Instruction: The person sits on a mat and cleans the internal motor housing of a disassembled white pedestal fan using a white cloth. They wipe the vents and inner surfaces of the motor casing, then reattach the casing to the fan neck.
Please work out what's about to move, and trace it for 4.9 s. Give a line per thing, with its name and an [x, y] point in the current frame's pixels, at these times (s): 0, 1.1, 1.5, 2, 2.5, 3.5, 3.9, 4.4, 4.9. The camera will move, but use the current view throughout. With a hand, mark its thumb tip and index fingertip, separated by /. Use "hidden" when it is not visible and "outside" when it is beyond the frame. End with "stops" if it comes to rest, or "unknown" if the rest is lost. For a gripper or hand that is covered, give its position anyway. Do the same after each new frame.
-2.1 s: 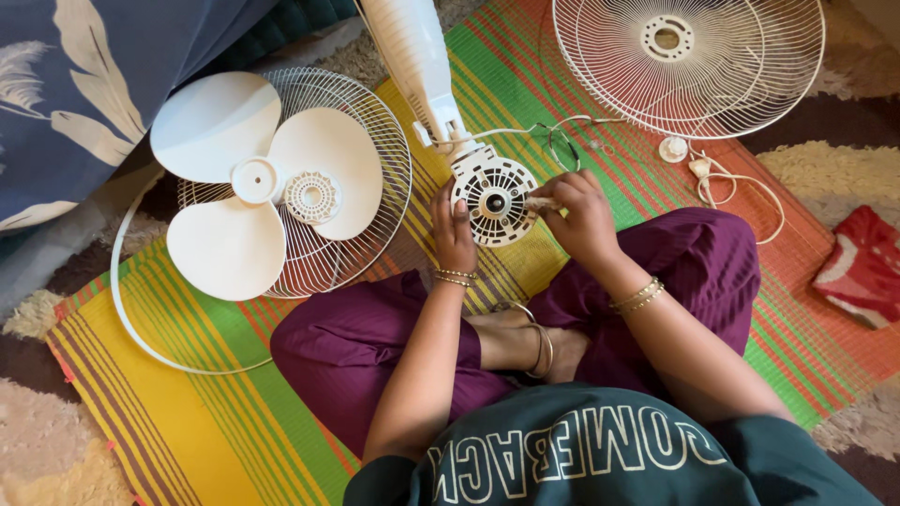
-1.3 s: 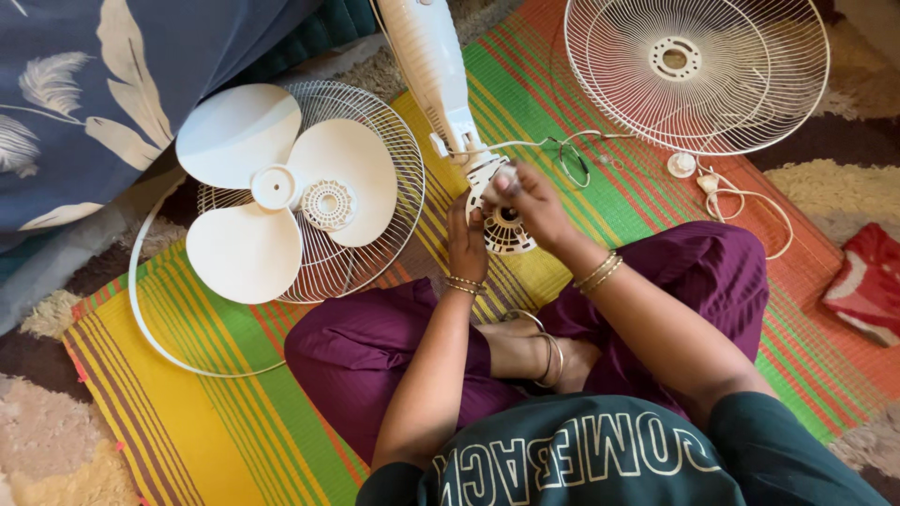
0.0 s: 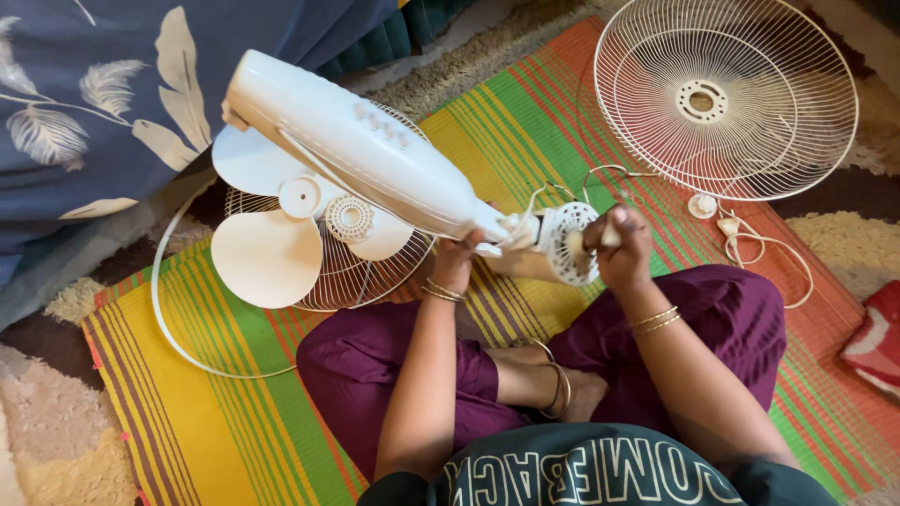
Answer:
white fan body with motor housing and neck: [443, 208] [554, 152] [549, 177] [528, 182] [535, 178] [543, 168] [552, 158] [524, 151] [513, 150]
small white cloth: [612, 232] [649, 207] [638, 211] [622, 202] hidden hidden [632, 209] [582, 203] [578, 200]
left hand: [478, 238]/[476, 209] [564, 224]/[542, 205] [549, 227]/[532, 219] [542, 240]/[522, 232] [513, 238]/[509, 234] [529, 238]/[528, 236] [565, 273]/[539, 223] [549, 272]/[528, 230] [529, 261]/[509, 220]
right hand: [619, 216]/[608, 231] [668, 188]/[650, 209] [647, 192]/[639, 212] [618, 198]/[616, 204] [559, 235]/[575, 213] [595, 218]/[601, 206] [632, 208]/[628, 201] [580, 210]/[573, 202] [578, 202]/[569, 196]

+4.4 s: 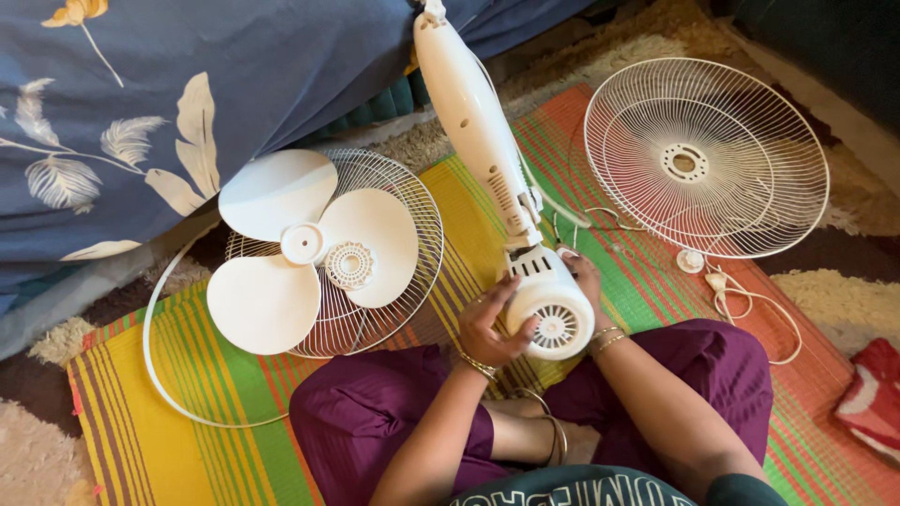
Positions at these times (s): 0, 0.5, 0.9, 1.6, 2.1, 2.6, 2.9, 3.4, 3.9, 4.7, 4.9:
white fan body with motor housing and neck: [512, 204] [502, 202] [526, 211] [508, 201] [519, 207] [498, 218] [480, 216] [491, 218] [567, 238] [488, 187] [489, 191]
small white cloth: [567, 253] [563, 250] hidden hidden hidden [547, 253] [541, 249] [566, 256] [553, 245] [534, 227] [540, 234]
left hand: [534, 317]/[514, 277] [515, 306]/[497, 267] [547, 331]/[535, 295] [508, 312]/[487, 266] [500, 318]/[497, 276] [504, 328]/[507, 292] [489, 314]/[484, 270] [497, 314]/[487, 267] [562, 349]/[568, 316] [507, 275]/[479, 238] [507, 277]/[471, 231]
right hand: [565, 260]/[558, 252] [563, 252]/[554, 246] [557, 255]/[530, 254] [530, 247]/[515, 246] [529, 247]/[526, 239] [538, 255]/[535, 251] [534, 249]/[530, 245] [562, 255]/[552, 254] [594, 278]/[567, 276] [531, 226]/[516, 229] [538, 230]/[535, 231]

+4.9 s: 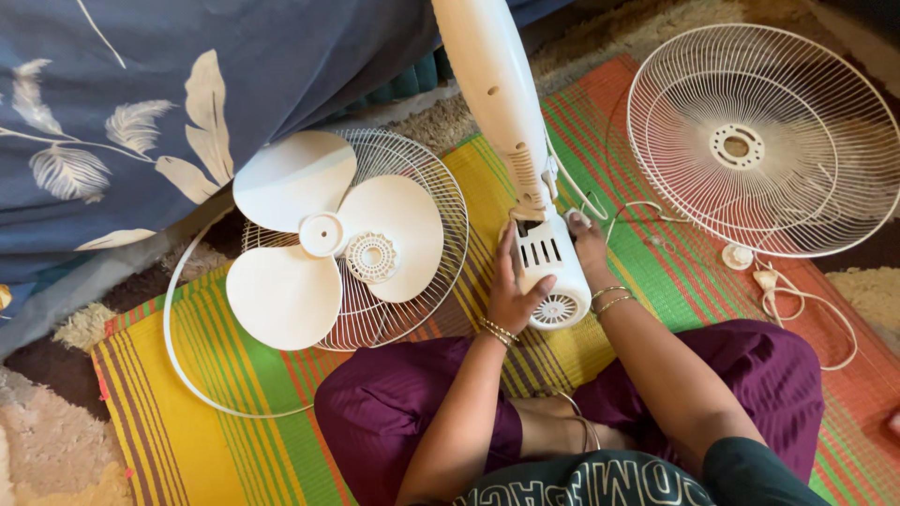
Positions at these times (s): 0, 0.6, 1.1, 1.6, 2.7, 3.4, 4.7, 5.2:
small white cloth: [578, 219] hidden hidden hidden hidden [589, 304] [546, 286] [596, 264]
left hand: [554, 280]/[512, 226] [536, 264]/[515, 230] [538, 265]/[515, 229] [512, 262]/[519, 227] [546, 270]/[529, 238] [546, 271]/[532, 240] [525, 257]/[524, 232] [546, 269]/[536, 228]
right hand: [576, 215]/[572, 216] [564, 269]/[569, 237] [565, 227]/[553, 222] [542, 316]/[524, 289] [565, 302]/[558, 287] [600, 300]/[599, 285] [560, 282]/[574, 283] [600, 259]/[585, 247]

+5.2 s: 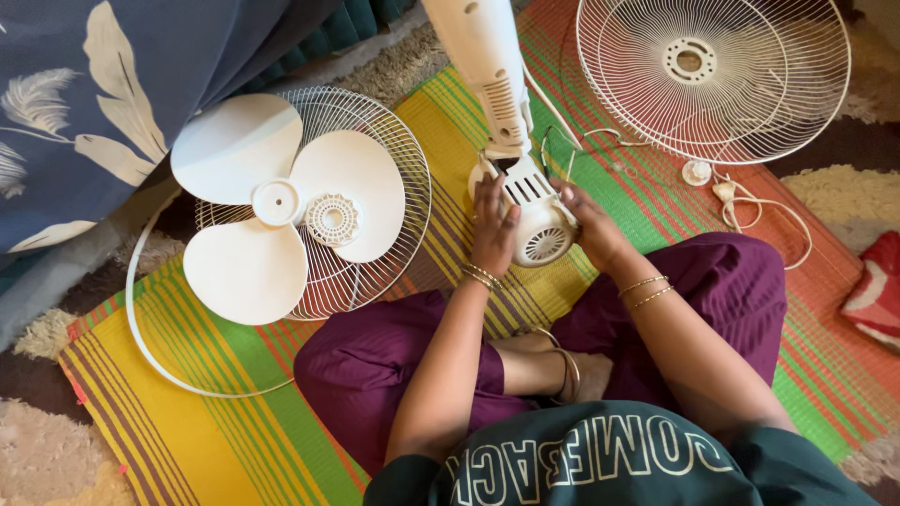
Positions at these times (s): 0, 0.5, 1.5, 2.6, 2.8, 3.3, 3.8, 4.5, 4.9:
white fan body with motor housing and neck: [505, 118] [526, 95] [538, 95] [459, 112] [459, 121] [451, 125] [473, 135] [463, 141] [458, 136]
small white cloth: [565, 201] [584, 192] [607, 195] [560, 156] [562, 159] [547, 177] hidden hidden hidden
left hand: [514, 209]/[502, 171] [484, 179]/[462, 158] [475, 202]/[475, 195] [467, 235]/[447, 224] [469, 230]/[445, 221] [457, 229]/[432, 211] [436, 227]/[463, 211] [454, 229]/[447, 209] [440, 225]/[435, 206]
right hand: [568, 195]/[554, 186] [566, 203]/[558, 177] [606, 208]/[582, 192] [550, 154]/[536, 161] [544, 156]/[530, 163] [529, 188]/[551, 143] [465, 255]/[473, 211] [497, 237]/[526, 200] [476, 262]/[471, 228]

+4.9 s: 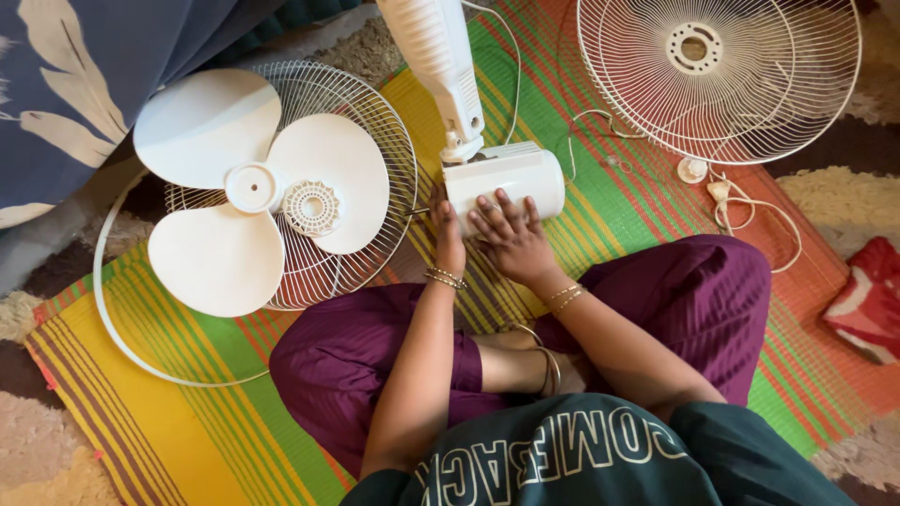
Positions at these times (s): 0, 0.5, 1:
right hand: [477, 243]/[473, 207] [493, 214]/[515, 173] [494, 208]/[505, 165]

